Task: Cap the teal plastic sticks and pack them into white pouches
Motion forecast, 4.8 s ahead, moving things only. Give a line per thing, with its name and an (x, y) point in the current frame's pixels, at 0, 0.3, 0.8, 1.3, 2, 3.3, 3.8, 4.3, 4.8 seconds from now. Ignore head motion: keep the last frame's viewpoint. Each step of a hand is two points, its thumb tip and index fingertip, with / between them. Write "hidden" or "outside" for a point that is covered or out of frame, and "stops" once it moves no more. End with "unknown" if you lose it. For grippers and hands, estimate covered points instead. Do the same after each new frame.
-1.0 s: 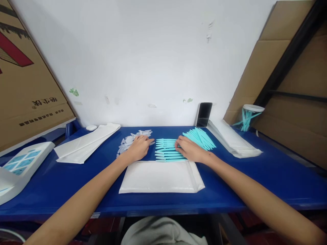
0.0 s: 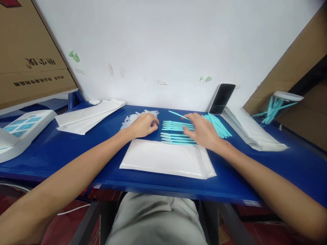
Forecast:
teal plastic stick: (182, 116) (180, 120) (179, 123) (179, 122) (181, 120) (176, 132) (176, 132) (176, 132) hidden
clear plastic cap: (156, 123) (157, 110) (162, 116) (163, 115) (166, 117) (165, 133) hidden hidden hidden
clear plastic cap: hidden hidden hidden hidden hidden hidden hidden (145, 121) (151, 125)
left hand: (153, 125)/(158, 127) (158, 113)/(161, 114) (164, 113)/(161, 114) (164, 116)/(161, 114) (168, 119)/(167, 118) (154, 115)/(156, 114) (147, 116)/(147, 117) (146, 119)/(144, 120) (149, 125)/(150, 126)
right hand: (184, 127)/(182, 119) (181, 125)/(179, 124) (183, 125)/(181, 128) (182, 124)/(181, 124) (184, 123)/(185, 124) (183, 126)/(180, 128) (179, 133)/(176, 134) (182, 131)/(177, 132) (184, 130)/(183, 132)

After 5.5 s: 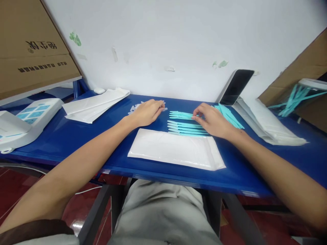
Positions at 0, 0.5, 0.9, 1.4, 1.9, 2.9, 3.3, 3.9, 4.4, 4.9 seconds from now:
teal plastic stick: hidden hidden hidden hidden hidden (183, 118) (183, 118) (183, 118) (183, 118) (185, 110)
clear plastic cap: (165, 109) (171, 110) (173, 110) (172, 111) (176, 114) (171, 121) hidden hidden hidden hidden
clear plastic cap: hidden hidden hidden hidden hidden (164, 116) (164, 117) (164, 110) (169, 108) (171, 106)
left hand: (163, 109)/(163, 111) (169, 111)/(171, 110) (169, 111)/(173, 112) (170, 113)/(173, 115) (180, 116)/(180, 117) (161, 116)/(162, 117) (162, 116)/(168, 113) (163, 111)/(166, 110) (164, 109)/(170, 104) (173, 107)/(170, 108)
right hand: (193, 117)/(194, 118) (194, 115)/(193, 116) (195, 114)/(192, 114) (194, 113)/(188, 114) (191, 116)/(186, 117) (189, 123)/(182, 123) (193, 118)/(187, 119) (193, 118)/(190, 120) (193, 118)/(193, 120) (196, 113)/(193, 112)

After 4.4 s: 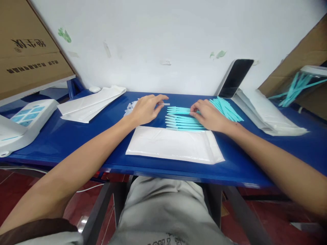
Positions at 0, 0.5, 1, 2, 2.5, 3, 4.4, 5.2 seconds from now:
teal plastic stick: (181, 113) (183, 105) (183, 105) (181, 114) (181, 114) (181, 114) hidden hidden
teal plastic stick: hidden (181, 111) (181, 111) (181, 111) (181, 111) (182, 109) (184, 102) (187, 108)
clear plastic cap: (167, 104) (168, 102) (169, 104) (170, 114) hidden hidden hidden hidden
clear plastic cap: hidden hidden hidden hidden (163, 110) (162, 111) (165, 98) (175, 107)
left hand: (161, 105)/(167, 100) (170, 102)/(167, 104) (173, 106)/(172, 107) (159, 111)/(159, 109) (160, 111)/(162, 111) (161, 112)/(163, 115) (163, 100)/(164, 100) (175, 110)/(175, 111)
right hand: (191, 113)/(191, 114) (194, 107)/(191, 107) (192, 107)/(187, 108) (190, 113)/(184, 114) (190, 112)/(187, 117) (192, 113)/(192, 116) (195, 105)/(192, 106) (192, 108)/(188, 110)

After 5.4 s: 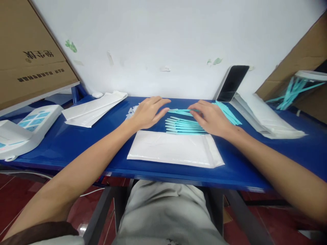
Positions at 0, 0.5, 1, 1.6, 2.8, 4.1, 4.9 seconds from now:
clear plastic cap: hidden hidden hidden (159, 117) (159, 112) (164, 107) (171, 111)
left hand: (168, 109)/(170, 103) (159, 115)/(159, 109) (153, 113)/(155, 117) (156, 116)/(164, 119) (156, 112)/(163, 108) (163, 108)/(169, 104) (171, 113)/(173, 112)
right hand: (193, 111)/(187, 111) (193, 117)/(187, 113) (192, 118)/(187, 121) (193, 117)/(188, 119) (195, 114)/(195, 119) (191, 111)/(187, 110) (190, 113)/(185, 112)

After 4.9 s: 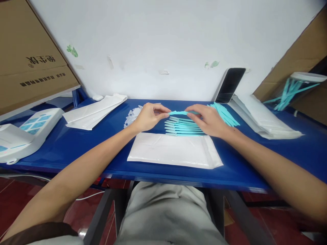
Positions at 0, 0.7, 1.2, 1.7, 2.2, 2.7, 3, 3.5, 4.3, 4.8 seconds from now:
teal plastic stick: (181, 114) (181, 114) (181, 114) (181, 114) (187, 113) (191, 118) (191, 118) (192, 117) (186, 112) (186, 109)
clear plastic cap: hidden hidden (148, 114) (150, 113) (155, 116) (158, 110) (158, 111) (162, 112) (170, 109) (175, 110)
left hand: (170, 115)/(171, 114) (167, 105)/(167, 105) (149, 107)/(143, 116) (147, 112)/(149, 113) (152, 114)/(152, 117) (156, 113)/(157, 113) (156, 113)/(158, 112) (157, 114)/(160, 114) (164, 109)/(171, 108) (167, 112)/(174, 111)
right hand: (188, 115)/(183, 114) (185, 117)/(178, 117) (190, 116)/(183, 116) (187, 117)/(184, 120) (194, 116)/(188, 119) (198, 113)/(190, 106) (192, 114)/(190, 111) (195, 118)/(189, 116) (188, 114)/(182, 113) (189, 112)/(184, 110)

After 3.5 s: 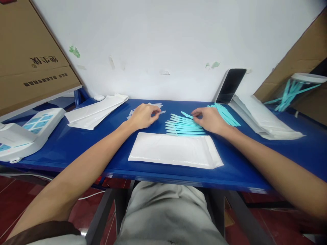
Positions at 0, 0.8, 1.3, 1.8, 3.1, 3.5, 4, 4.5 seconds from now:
teal plastic stick: (193, 118) (187, 112) (187, 109) (187, 113) (184, 116) hidden hidden hidden
clear plastic cap: (162, 112) (170, 109) (175, 110) (178, 112) (176, 113) hidden hidden hidden
left hand: (158, 114)/(160, 114) (165, 110)/(172, 108) (168, 112)/(175, 111) (174, 113)/(182, 112) (174, 130)/(175, 116) (174, 135)/(175, 117) (175, 137)/(179, 116) unknown
right hand: (196, 118)/(190, 116) (188, 114)/(183, 113) (190, 112)/(184, 111) (186, 114)/(180, 113) (186, 118)/(183, 113) (184, 121)/(180, 116) (183, 138)/(176, 116) (183, 137)/(177, 117)

